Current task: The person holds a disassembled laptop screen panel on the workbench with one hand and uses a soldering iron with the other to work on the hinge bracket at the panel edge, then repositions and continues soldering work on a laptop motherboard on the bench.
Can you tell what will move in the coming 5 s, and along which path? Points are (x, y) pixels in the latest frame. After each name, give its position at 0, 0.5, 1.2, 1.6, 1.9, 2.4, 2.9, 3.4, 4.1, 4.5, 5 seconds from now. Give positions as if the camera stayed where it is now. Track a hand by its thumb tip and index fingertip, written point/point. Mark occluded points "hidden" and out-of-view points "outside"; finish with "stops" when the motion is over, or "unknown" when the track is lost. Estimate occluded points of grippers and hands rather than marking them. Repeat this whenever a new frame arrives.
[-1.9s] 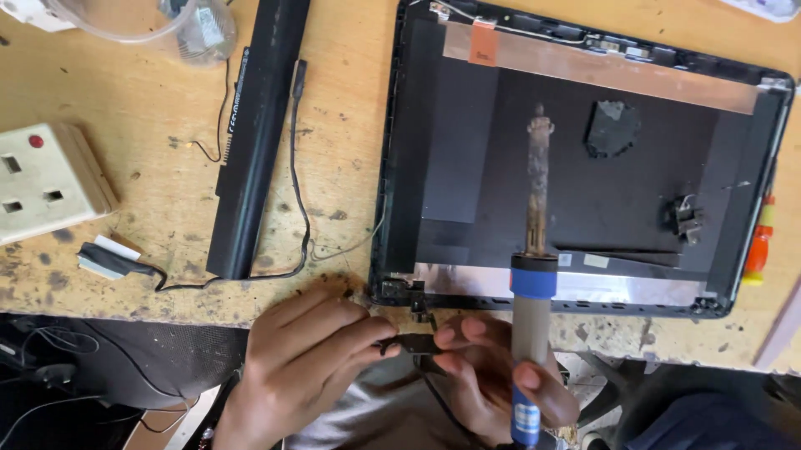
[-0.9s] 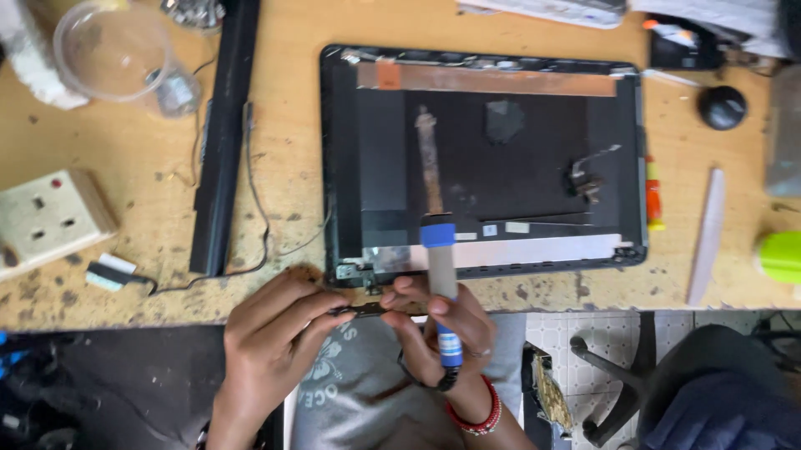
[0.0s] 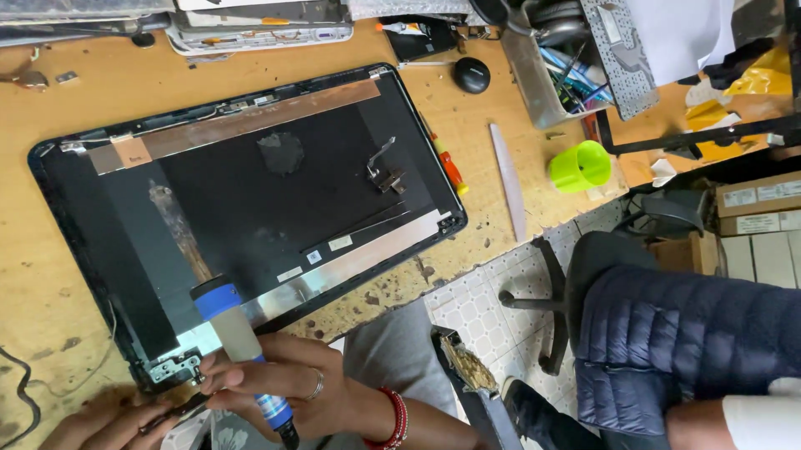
soldering iron with blue and grey handle: (215, 297) (216, 300) (232, 290) (267, 289) (283, 294) (303, 293) (291, 292) (279, 293) stops
metal laptop hinge bracket: (192, 381) (196, 383) (175, 379) (178, 383) (187, 384) (195, 382) (185, 382) (175, 383) (176, 382) (178, 382) (169, 384)
left hand: (160, 435)/(173, 413) (170, 436)/(175, 417) (144, 420)/(137, 407) (120, 430)/(111, 420) (121, 429)/(115, 418) (114, 425)/(109, 415) (108, 430)/(103, 416) (113, 424)/(104, 414) (112, 426)/(109, 411) (110, 426)/(110, 412) (91, 435)/(103, 420)
right hand: (228, 407)/(230, 371) (246, 421)/(225, 382) (217, 387)/(222, 380) (287, 360)/(254, 352) (299, 365)/(273, 357) (316, 361)/(293, 359) (304, 363)/(280, 359) (293, 367)/(269, 359) stops

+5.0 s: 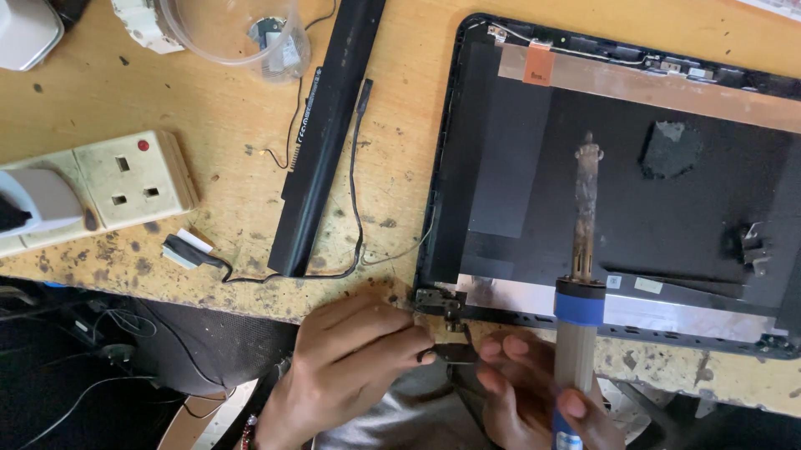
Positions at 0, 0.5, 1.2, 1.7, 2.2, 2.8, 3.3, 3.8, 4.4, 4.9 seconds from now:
left hand: (425, 355)/(425, 340) (417, 373)/(416, 369) (429, 372)/(427, 362) (428, 370)/(433, 357) (433, 368)/(432, 358) (437, 367)/(436, 356) (440, 368)/(433, 354) stops

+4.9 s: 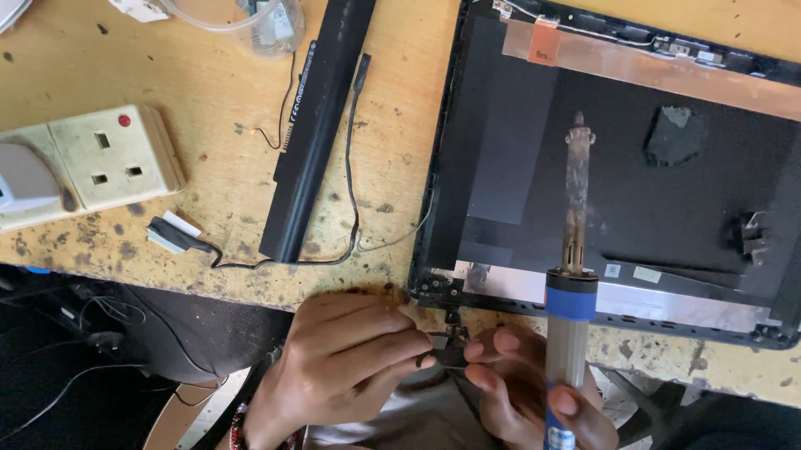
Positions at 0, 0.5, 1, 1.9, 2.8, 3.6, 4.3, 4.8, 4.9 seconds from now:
left hand: (438, 357)/(428, 346) (440, 356)/(427, 347) (437, 358)/(427, 346) (436, 357)/(427, 346) (422, 346)/(425, 332) (428, 337)/(425, 327) stops
right hand: (558, 396)/(506, 346) (558, 395)/(507, 345) (557, 398)/(507, 344) (558, 396)/(508, 345) (559, 389)/(509, 337) (559, 381)/(511, 336) stops

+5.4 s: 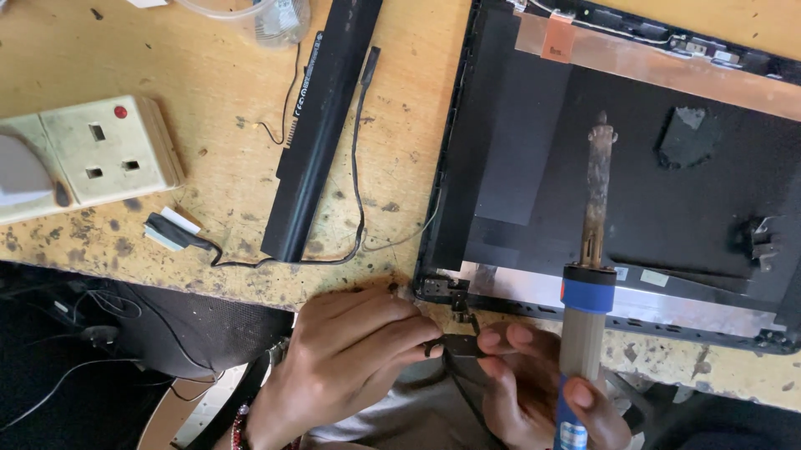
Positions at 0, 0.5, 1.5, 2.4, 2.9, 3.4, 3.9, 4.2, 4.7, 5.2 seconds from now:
right hand: (571, 378)/(517, 337) (571, 382)/(519, 337) (570, 382)/(515, 337) (570, 383)/(519, 337) (574, 387)/(539, 318) (572, 383)/(517, 336) stops

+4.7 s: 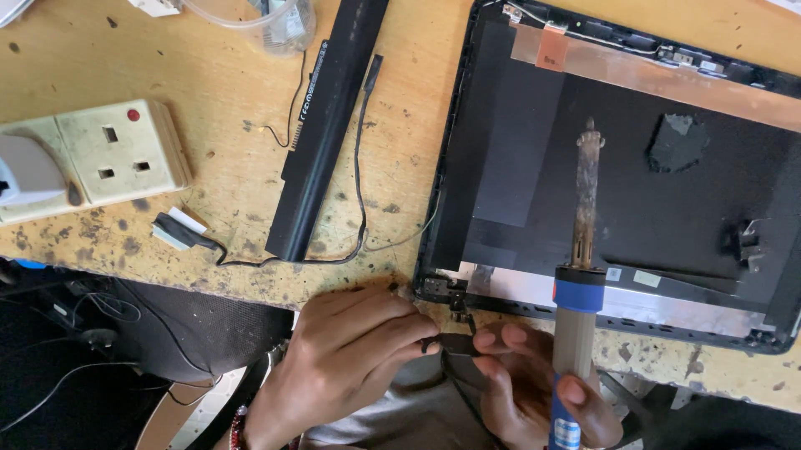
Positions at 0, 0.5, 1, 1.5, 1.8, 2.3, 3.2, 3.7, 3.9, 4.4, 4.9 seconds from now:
soldering iron with blue and grey handle: (578, 290) (579, 287) (558, 286) (570, 284) (565, 286) (556, 279) (562, 281) (545, 275) (557, 280) (556, 278) (548, 278)
left hand: (430, 344)/(434, 330) (431, 345)/(434, 331) (445, 345)/(439, 332) (443, 336)/(440, 328) (441, 335)/(438, 327) (441, 334)/(436, 322) (406, 327)/(414, 306) (396, 322)/(403, 307) (393, 321)/(400, 304) (381, 315)/(401, 292) (392, 320)/(401, 302)
right hand: (562, 377)/(515, 336) (564, 380)/(514, 336) (525, 369)/(513, 340) (491, 349)/(562, 362) (494, 353)/(562, 364) (499, 352)/(519, 340) (499, 381)/(540, 360) (522, 380)/(517, 344) (515, 391)/(532, 359) (520, 395)/(528, 358) (524, 391)/(519, 352)

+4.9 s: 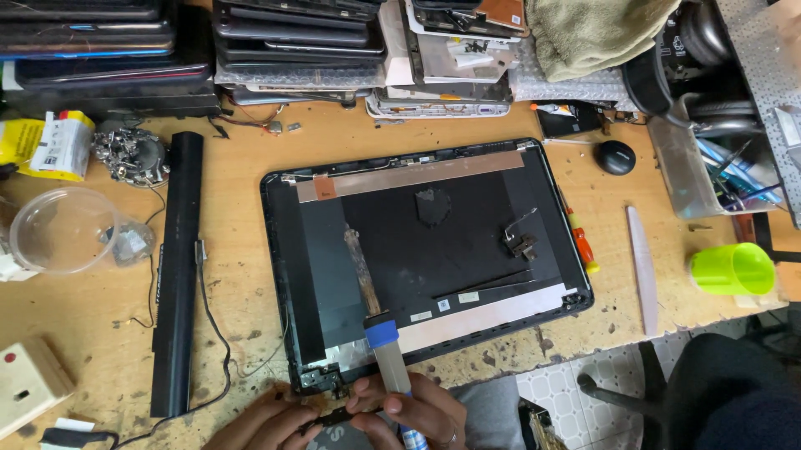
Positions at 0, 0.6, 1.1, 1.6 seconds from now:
soldering iron with blue and grey handle: (380, 330) (376, 361) hidden outside
metal laptop hinge bracket: (337, 392) (285, 415) outside outside
left hand: (312, 429)/(313, 407) outside/(259, 440) outside outside
right hand: (395, 427)/(384, 397) outside/(382, 436) unknown

